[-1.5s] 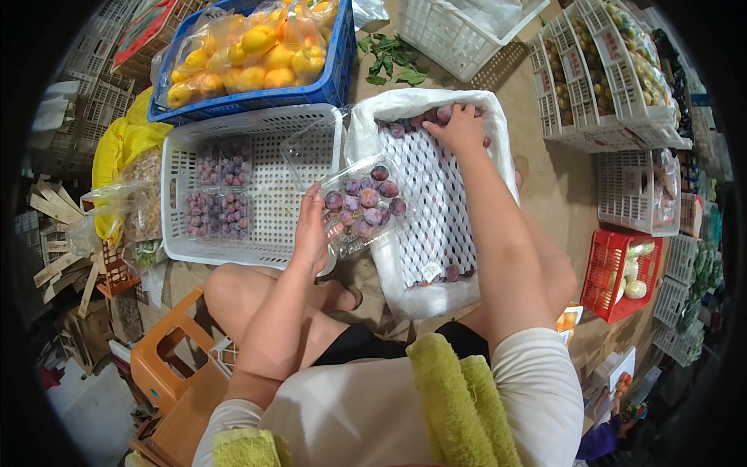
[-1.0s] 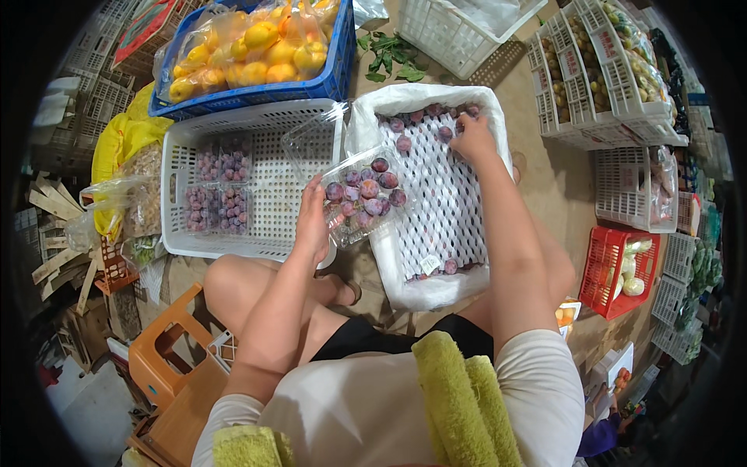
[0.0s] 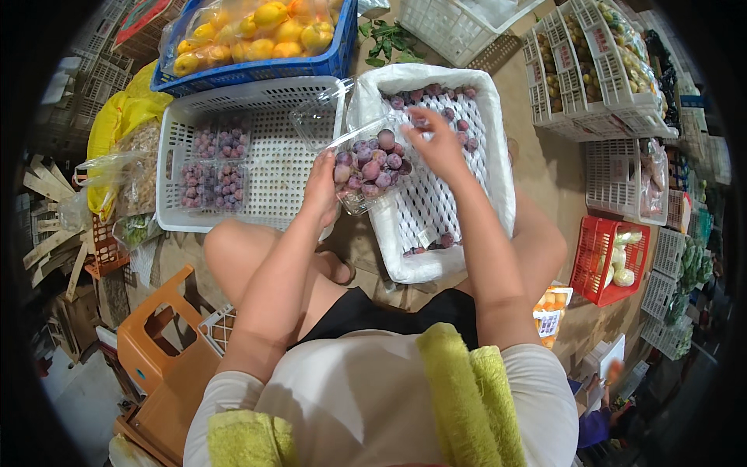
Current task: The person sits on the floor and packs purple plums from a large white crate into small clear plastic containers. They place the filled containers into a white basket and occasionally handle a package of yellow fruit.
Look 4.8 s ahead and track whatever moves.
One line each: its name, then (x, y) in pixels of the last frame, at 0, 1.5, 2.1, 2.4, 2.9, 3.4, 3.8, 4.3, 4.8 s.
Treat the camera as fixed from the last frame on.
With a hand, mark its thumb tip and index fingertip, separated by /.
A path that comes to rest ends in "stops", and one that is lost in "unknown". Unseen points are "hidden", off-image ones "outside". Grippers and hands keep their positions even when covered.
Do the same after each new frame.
clear plastic clamshell container: (368, 165) (368, 165) (367, 168) (367, 167) (367, 167) (366, 168) (353, 175) (370, 166) (366, 168)
left hand: (330, 152)/(340, 146) (332, 154)/(340, 149) (329, 153)/(338, 150) (327, 153)/(337, 149) (327, 156)/(336, 152) (329, 153)/(343, 151) (329, 150)/(346, 147) (349, 167)/(336, 151) (340, 170)/(333, 150)
right hand: (403, 131)/(410, 113) (421, 126)/(423, 112) (419, 102)/(447, 88) (400, 110)/(418, 93) (391, 110)/(401, 95) (410, 119)/(416, 108) (363, 171)/(353, 150) (407, 116)/(409, 104) (380, 113)/(383, 98)

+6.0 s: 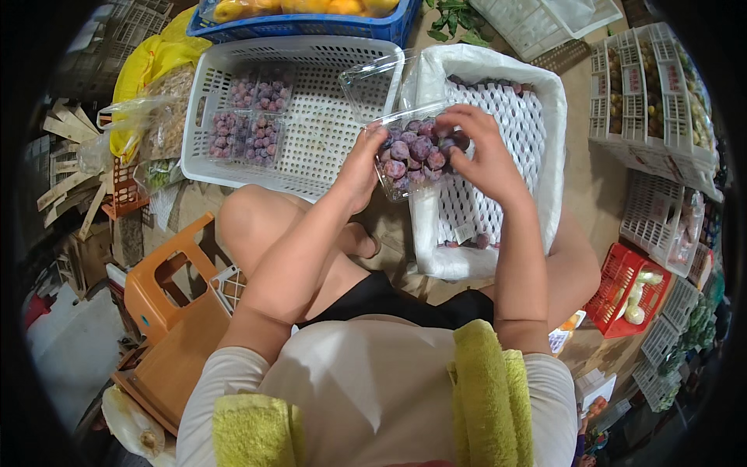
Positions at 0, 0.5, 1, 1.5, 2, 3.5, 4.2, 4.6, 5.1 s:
clear plastic clamshell container: (418, 152) (444, 160) (456, 162) (428, 158) (427, 162) (429, 162) (414, 149) (406, 142) (402, 140)
white foam net sheet: (479, 181) (479, 181) (479, 181) (479, 181) (479, 181) (479, 181) (496, 185) (497, 147) (486, 174)
left hand: (387, 132)/(386, 124) (393, 120)/(410, 118) (416, 118)/(436, 126) (390, 122)/(406, 124) (394, 125)/(406, 130) (393, 124)/(409, 130) (369, 115)/(389, 118) (355, 110)/(378, 110) (351, 109)/(377, 108)
right hand: (457, 145)/(453, 112) (499, 148)/(474, 135) (522, 162)/(500, 147) (484, 158)/(476, 146) (474, 160)/(483, 147) (507, 182)/(516, 168) (453, 232)/(450, 214) (511, 163)/(514, 163) (498, 152)/(495, 141)

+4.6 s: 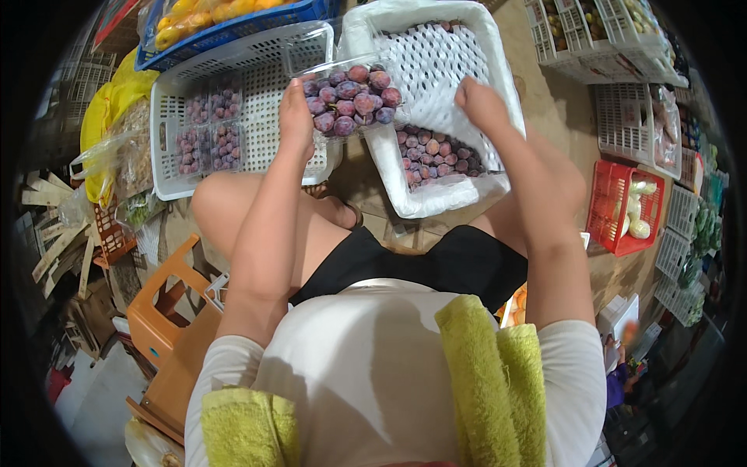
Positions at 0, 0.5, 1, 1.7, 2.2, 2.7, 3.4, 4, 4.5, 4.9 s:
clear plastic clamshell container: (348, 97) (344, 96) (320, 87) (326, 83) (361, 105) (368, 109) (371, 110) (349, 114) (363, 110) (366, 105)
white foam net sheet: (434, 76) (436, 106) (429, 66) (430, 46) (443, 42) stops
left hand: (293, 81)/(315, 77) (289, 81)/(314, 76) (254, 89)/(279, 76) (260, 85)/(285, 72) (306, 86)/(329, 84) (318, 89)/(338, 90) (319, 90)/(341, 91) (321, 86)/(343, 89) (341, 93)/(343, 91) (329, 84)/(344, 90)
right hand: (458, 93)/(463, 93) (440, 82)/(435, 75) (471, 68)/(472, 56) (415, 47)/(402, 28) (431, 128)/(445, 102) (423, 141)/(428, 116) (428, 106)/(434, 92) (353, 101)/(344, 79) (366, 89)/(367, 70) (359, 141)/(351, 121)

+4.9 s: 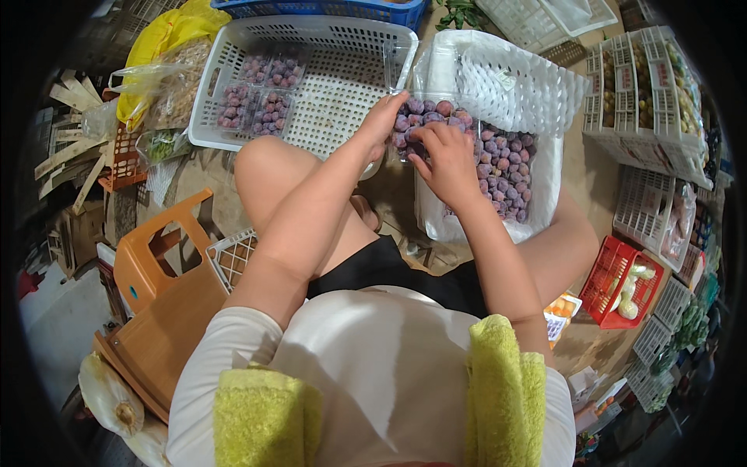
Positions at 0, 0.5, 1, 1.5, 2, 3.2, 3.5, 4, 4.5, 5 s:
clear plastic clamshell container: (432, 124) (435, 125) (435, 128) (433, 133) (442, 132) (273, 55) (289, 69) (281, 74) stops
left hand: (406, 92)/(416, 102) (404, 93)/(417, 102) (383, 82)/(411, 93) (408, 110)/(407, 96) (398, 151)/(398, 120) (264, 60)/(269, 61) (248, 73)/(252, 73) (292, 139)/(271, 129) (306, 251)/(306, 212) (259, 188)/(237, 175)
right hand: (419, 154)/(419, 135) (414, 154)/(426, 140) (496, 89)/(482, 84) (475, 158)/(476, 149) (476, 169)/(481, 152) (534, 142)/(541, 139) (536, 141)/(543, 138) (523, 98)/(539, 88) (540, 98)/(563, 78) (546, 171)/(564, 146)

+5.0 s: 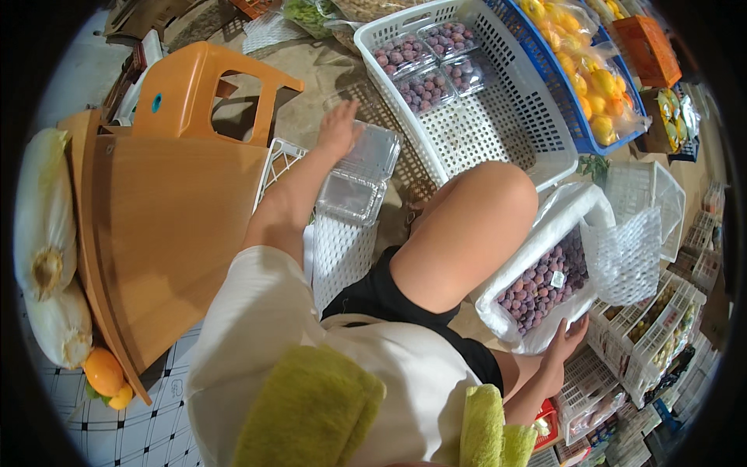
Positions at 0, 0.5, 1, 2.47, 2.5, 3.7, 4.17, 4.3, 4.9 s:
clear plastic clamshell container: (347, 97) (346, 96) (311, 58) (561, 192) (562, 191) (572, 191) (576, 186) (574, 189) (576, 193)
white foam net sheet: (622, 256) (622, 256) (622, 256) (620, 230) (623, 225) (617, 239) (651, 246) (640, 236) (687, 254)
small white sachet: (558, 279) (558, 279) (558, 279) (617, 249) (620, 242) hidden hidden hidden hidden
left hand: (362, 134)/(355, 104) (363, 120)/(359, 90) (326, 69)/(293, 48) (553, 194)/(549, 153) (553, 194)/(550, 153) (559, 195)/(555, 157) (561, 190)/(555, 153) (559, 192)/(552, 155) (563, 195)/(556, 161)
right hand: (565, 320)/(587, 315) (575, 322)/(595, 308) (583, 291)/(602, 275) (608, 249)/(614, 245) (610, 248)/(618, 242) (624, 274)/(633, 278) (618, 293)/(623, 284) (623, 292)/(632, 282) (665, 273)/(673, 278)

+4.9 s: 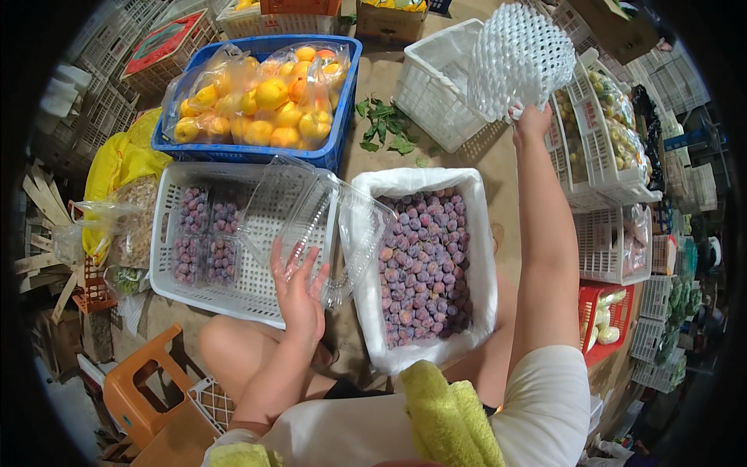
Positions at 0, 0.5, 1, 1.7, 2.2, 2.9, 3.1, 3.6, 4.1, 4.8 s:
clear plastic clamshell container: (324, 231) (332, 222) (328, 235) (348, 259) (347, 257) (359, 260) (359, 251) (325, 250) (235, 250) (275, 246)
white foam net sheet: (519, 61) (488, 51) hidden hidden hidden hidden hidden hidden hidden hidden
left hand: (302, 265)/(279, 242) (306, 258)/(284, 235) (310, 263)/(276, 234) (325, 269)/(304, 238) (320, 279)/(301, 244) (338, 270)/(327, 249) (342, 263)/(329, 241) (292, 272)/(269, 245) (219, 298)/(194, 267) (256, 299)/(232, 249)
right hand: (525, 107)/(539, 95) (505, 93)/(522, 94) (401, 267)/(420, 238) (399, 296)/(408, 270) (411, 284)/(422, 264) (413, 277)/(424, 262) (419, 291)/(424, 279) (340, 346)/(333, 336) (330, 303)/(336, 293) (354, 323)/(348, 315)

